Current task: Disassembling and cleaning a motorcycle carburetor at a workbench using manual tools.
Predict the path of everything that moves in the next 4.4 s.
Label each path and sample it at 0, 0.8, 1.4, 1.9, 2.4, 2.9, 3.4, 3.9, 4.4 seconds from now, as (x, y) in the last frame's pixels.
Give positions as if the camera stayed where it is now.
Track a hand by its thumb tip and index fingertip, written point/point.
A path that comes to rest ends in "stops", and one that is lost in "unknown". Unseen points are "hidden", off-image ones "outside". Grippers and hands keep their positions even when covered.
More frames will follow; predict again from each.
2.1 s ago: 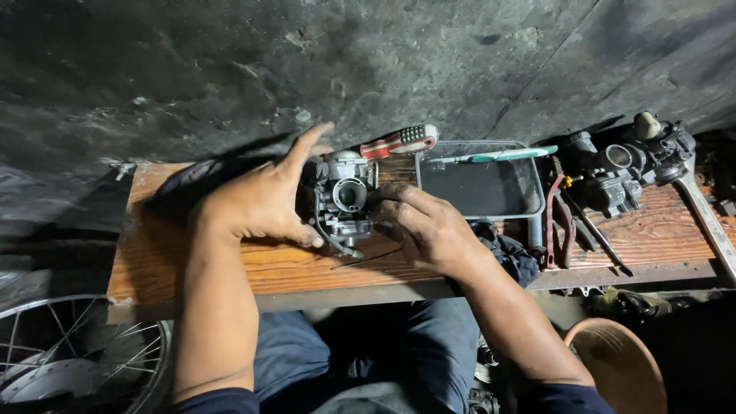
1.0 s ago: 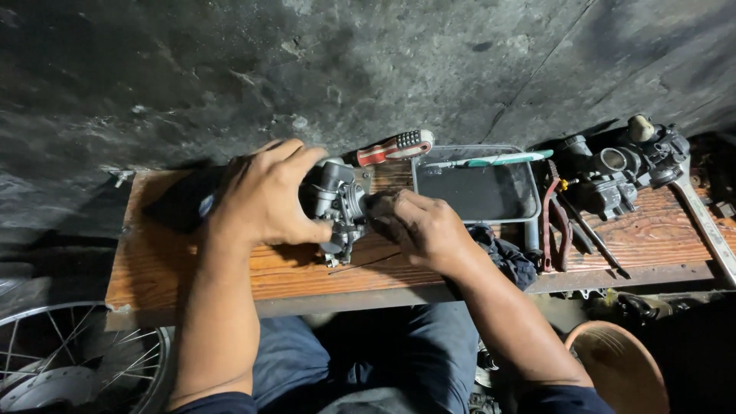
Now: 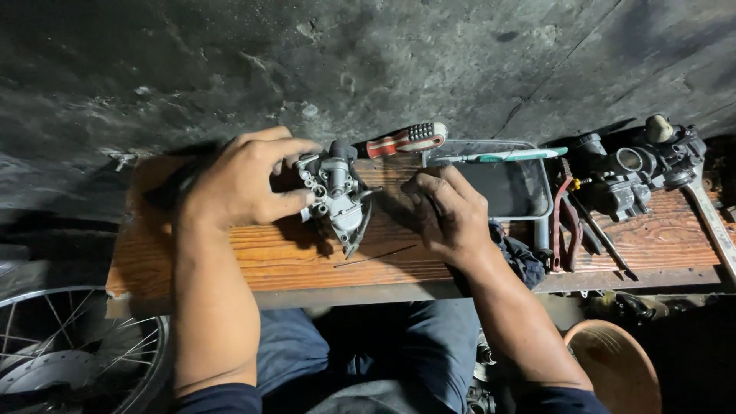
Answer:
silver carburetor: (331, 195) (345, 201) (361, 192) stops
left hand: (310, 200)/(317, 149) (336, 243)/(342, 158) (374, 232)/(356, 165) (379, 226)/(353, 162) (373, 228)/(352, 161) (378, 227)/(353, 162) (384, 226)/(351, 164) stops
right hand: (418, 192)/(410, 184) (415, 194)/(407, 190) (401, 210)/(394, 209) (396, 211)/(392, 217) (385, 212)/(390, 219) (387, 210)/(395, 218) (384, 218)/(387, 218) (391, 215)/(392, 224) (396, 218)/(396, 228)

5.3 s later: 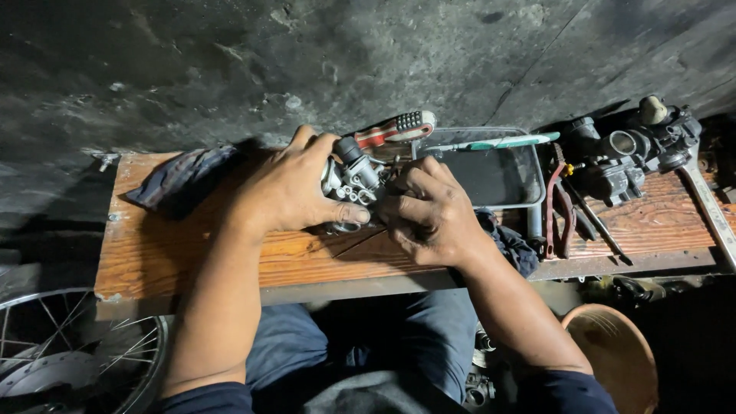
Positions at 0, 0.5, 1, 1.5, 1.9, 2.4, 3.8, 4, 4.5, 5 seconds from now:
gray-handled screwdriver: (535, 219) (535, 219) (535, 219) (533, 220) (537, 217) (615, 213) (434, 154) (423, 159) (420, 168) (418, 172)
left hand: (374, 222)/(341, 154) (371, 223)/(343, 154) (365, 219)/(340, 149) (366, 215)/(340, 136) (364, 218)/(341, 137) (367, 220)/(343, 137) (353, 210)/(345, 151) stops
right hand: (384, 217)/(386, 216) (469, 189)/(470, 183) (539, 220)/(551, 215) (514, 245)/(540, 234) (531, 238)/(547, 236) (665, 244)/(682, 240) (452, 151)/(465, 121) (434, 166)/(460, 122) (430, 175)/(467, 126) (419, 191)/(464, 135)

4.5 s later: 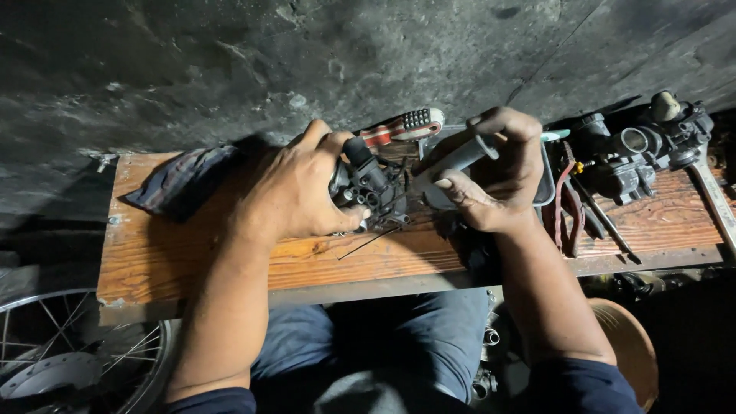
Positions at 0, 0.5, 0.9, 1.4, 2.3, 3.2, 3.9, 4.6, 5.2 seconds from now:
silver carburetor: (365, 186) (366, 186) (365, 186) (366, 186) (368, 173) (348, 178) (351, 174) stops
gray-handled screwdriver: (437, 173) (433, 176) (432, 179) (435, 178) (448, 163) (447, 158) (438, 154) stops
left hand: (364, 216)/(352, 152) (361, 214)/(352, 155) (359, 219)/(352, 148) (359, 212)/(370, 137) (364, 201)/(368, 124) (354, 204)/(350, 115) (362, 197)/(347, 109) stops
right hand: (447, 179)/(486, 128) (434, 195)/(482, 137) (439, 191)/(484, 132) (437, 187)/(471, 125) (435, 175)/(440, 116) (451, 160)/(474, 118) (447, 155)/(464, 118) (446, 158)/(466, 130) (445, 154)/(465, 130)

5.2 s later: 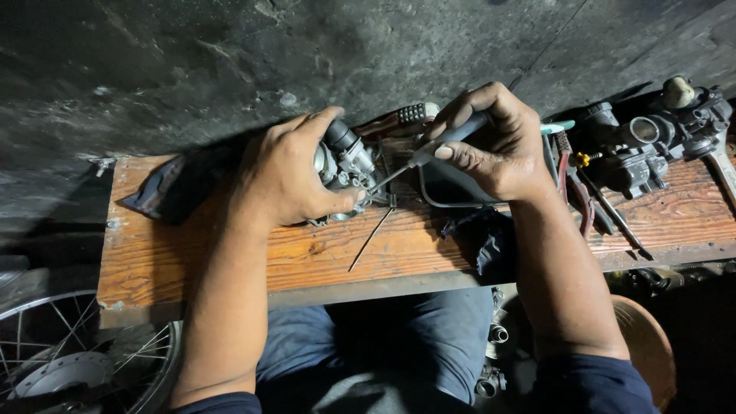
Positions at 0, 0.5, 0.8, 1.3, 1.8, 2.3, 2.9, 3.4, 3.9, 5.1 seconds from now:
right hand: (437, 150)/(457, 125) (437, 149)/(459, 123) (434, 155)/(453, 121) (431, 153)/(449, 130) (437, 154)/(455, 136) (448, 138)/(459, 124) (443, 149)/(460, 135) (448, 151)/(454, 128) (459, 137)/(455, 116) (446, 146)/(457, 130)

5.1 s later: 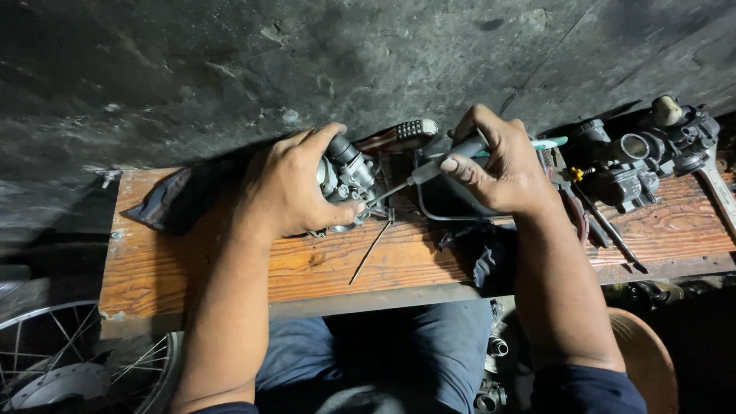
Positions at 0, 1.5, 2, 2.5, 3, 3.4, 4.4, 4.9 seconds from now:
right hand: (442, 160)/(453, 145) (448, 153)/(456, 138) (449, 152)/(456, 138) (446, 149)/(451, 136) (452, 148)/(455, 132) (450, 147)/(446, 127) (429, 162)/(445, 111) (421, 166)/(437, 130)

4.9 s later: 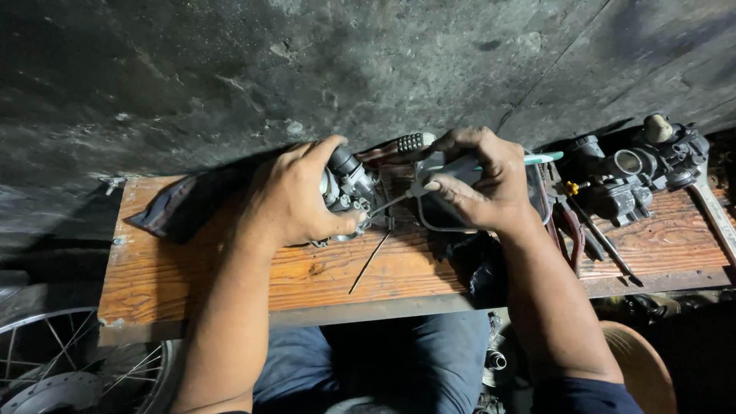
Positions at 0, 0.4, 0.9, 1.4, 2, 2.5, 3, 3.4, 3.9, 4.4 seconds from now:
right hand: (422, 178)/(438, 144) (434, 174)/(455, 124) (433, 167)/(451, 126) (432, 172)/(442, 119) (440, 168)/(444, 121) (432, 171)/(442, 115) (432, 175)/(440, 119) (431, 176)/(444, 117) (428, 175)/(444, 120) (432, 184)/(437, 141)

